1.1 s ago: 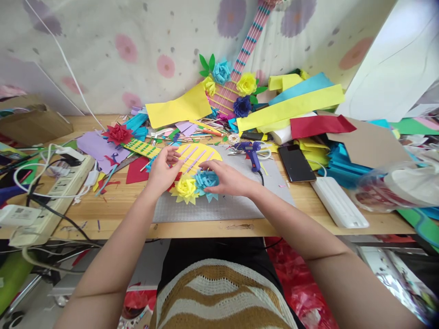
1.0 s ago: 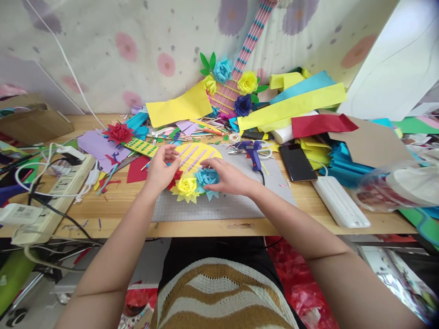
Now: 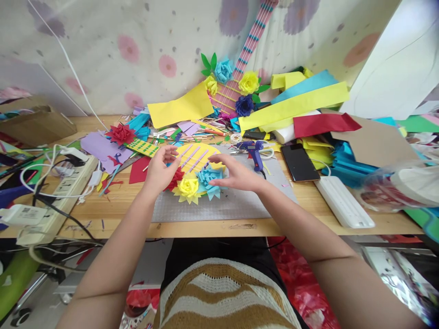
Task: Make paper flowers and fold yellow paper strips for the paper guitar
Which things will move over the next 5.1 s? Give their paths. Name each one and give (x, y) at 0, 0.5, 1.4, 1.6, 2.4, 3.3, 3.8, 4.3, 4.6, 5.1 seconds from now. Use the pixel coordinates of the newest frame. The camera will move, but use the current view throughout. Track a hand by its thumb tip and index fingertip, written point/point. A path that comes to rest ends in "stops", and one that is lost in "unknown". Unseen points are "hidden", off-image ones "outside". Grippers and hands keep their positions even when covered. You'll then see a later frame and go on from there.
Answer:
yellow paper guitar with flowers: (187, 156) (187, 156) (191, 150) (191, 151) (189, 151) (189, 152) (189, 152) (204, 150) (191, 148) (194, 153)
left hand: (182, 160)/(179, 150) (210, 176)/(210, 177) (207, 177)/(208, 179) (208, 177)/(209, 178) (208, 174)/(208, 175) (209, 176)/(210, 175) (212, 176)/(211, 175) (209, 158)/(203, 164) (215, 163)/(203, 172) (189, 152)/(180, 161)
right hand: (211, 184)/(207, 163) (228, 159)/(229, 159) (225, 161)/(228, 163) (223, 161)/(227, 162) (223, 163)/(226, 162) (223, 165)/(226, 163) (223, 165)/(226, 163) (222, 164)/(226, 162) (222, 165)/(226, 163) (218, 176)/(221, 168)

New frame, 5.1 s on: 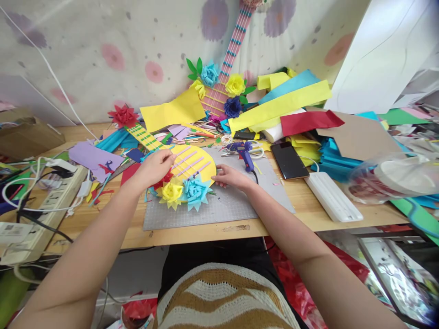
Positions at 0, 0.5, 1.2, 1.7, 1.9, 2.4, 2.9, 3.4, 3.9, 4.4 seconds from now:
left hand: (177, 157)/(170, 167) (159, 146)/(155, 158) (199, 186)/(189, 180) (194, 188)/(187, 180) (193, 189)/(188, 180) (186, 173)/(191, 170) (180, 180)/(191, 174) (180, 184)/(195, 179) (193, 188)/(194, 190) (192, 189)/(194, 193)

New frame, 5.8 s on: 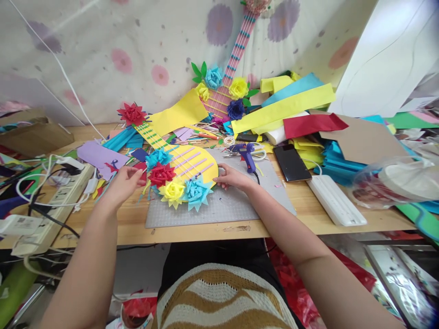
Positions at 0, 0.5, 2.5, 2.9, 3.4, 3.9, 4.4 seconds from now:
yellow paper guitar with flowers: (180, 159) (176, 161) hidden (194, 102) stops
lilac paper sheet: (101, 157) (101, 157) (101, 157) (101, 157) (99, 154) (87, 140) (189, 164)
left hand: (143, 172)/(141, 171) (150, 190)/(149, 185) unknown
right hand: (213, 181)/(214, 168) (215, 166)/(213, 168) unknown

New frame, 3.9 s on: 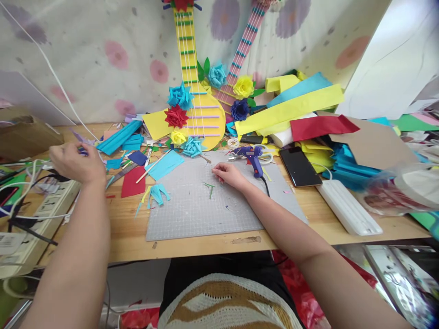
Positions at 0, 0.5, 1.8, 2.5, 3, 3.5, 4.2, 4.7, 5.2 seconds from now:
lilac paper sheet: (77, 143) (193, 169) (181, 170) (195, 173) (199, 176) (198, 173) (208, 194) (214, 190) (215, 183)
left hand: (87, 148)/(85, 153) (215, 190)/(215, 193) (190, 178)/(193, 169) (196, 176)/(191, 173) (196, 174)/(191, 170) (191, 181)/(187, 171) (192, 196)/(194, 188) (200, 185)/(198, 182) (199, 172)/(189, 165)
right hand: (211, 171)/(214, 174) (209, 174)/(209, 170) (212, 172)/(209, 162) (213, 184)/(215, 180) (209, 184)/(220, 182) (212, 181)/(218, 175) (216, 183)/(216, 178) (211, 181)/(211, 176) (209, 170)/(212, 166)

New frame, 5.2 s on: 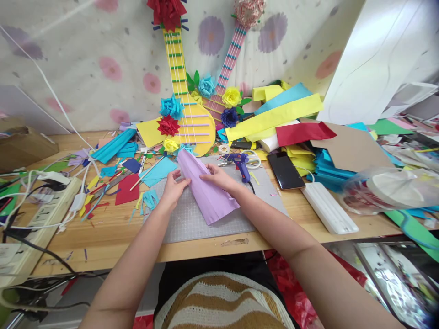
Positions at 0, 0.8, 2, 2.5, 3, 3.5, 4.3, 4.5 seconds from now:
lilac paper sheet: (206, 189) (190, 189) (135, 177) (137, 181) stops
left hand: (191, 179)/(181, 172) (193, 169)/(191, 170) (156, 169)/(153, 160) (209, 172)/(211, 165) (217, 169)/(214, 172) (207, 162)/(205, 176) (214, 165)/(213, 178) (213, 164)/(214, 172)
right hand: (200, 176)/(203, 173) (187, 178)/(190, 173) (206, 182)/(208, 182) (252, 163)/(256, 166) (270, 150)/(271, 153) (245, 141)/(244, 134) (257, 129)/(257, 128) (256, 129)/(260, 127)

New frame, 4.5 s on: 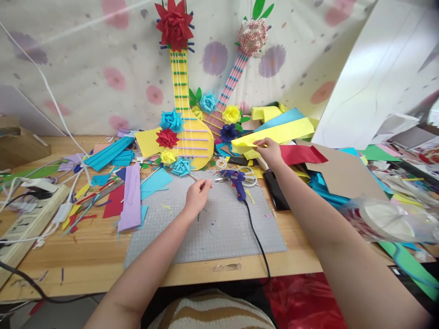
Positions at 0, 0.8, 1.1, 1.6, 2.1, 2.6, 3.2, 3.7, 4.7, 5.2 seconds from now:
long yellow paper strip: (273, 134) (213, 169) (191, 190) (186, 214) (164, 235) (150, 230) (151, 213) (155, 210) stops
white-handled scissors: (246, 179) (246, 179) (246, 179) (246, 179) (246, 179) (246, 179) (246, 179) (257, 176) (265, 194) (285, 212)
left hand: (210, 181)/(210, 189) (209, 184)/(210, 179) (184, 204)/(187, 194) (174, 238)/(184, 217) (153, 227)/(154, 222) (172, 220)/(176, 214) (181, 211)/(188, 195) (177, 203)/(185, 191) (242, 195)/(234, 190) (234, 196)/(227, 191)
right hand: (254, 148)/(258, 147) (216, 187)/(211, 189) (203, 202)/(195, 201) (196, 199)/(194, 195) (194, 199)/(194, 192) (214, 213)/(213, 210) (253, 182)/(245, 175) (262, 180)/(261, 173) (266, 194)/(271, 195) (292, 216)/(286, 218)

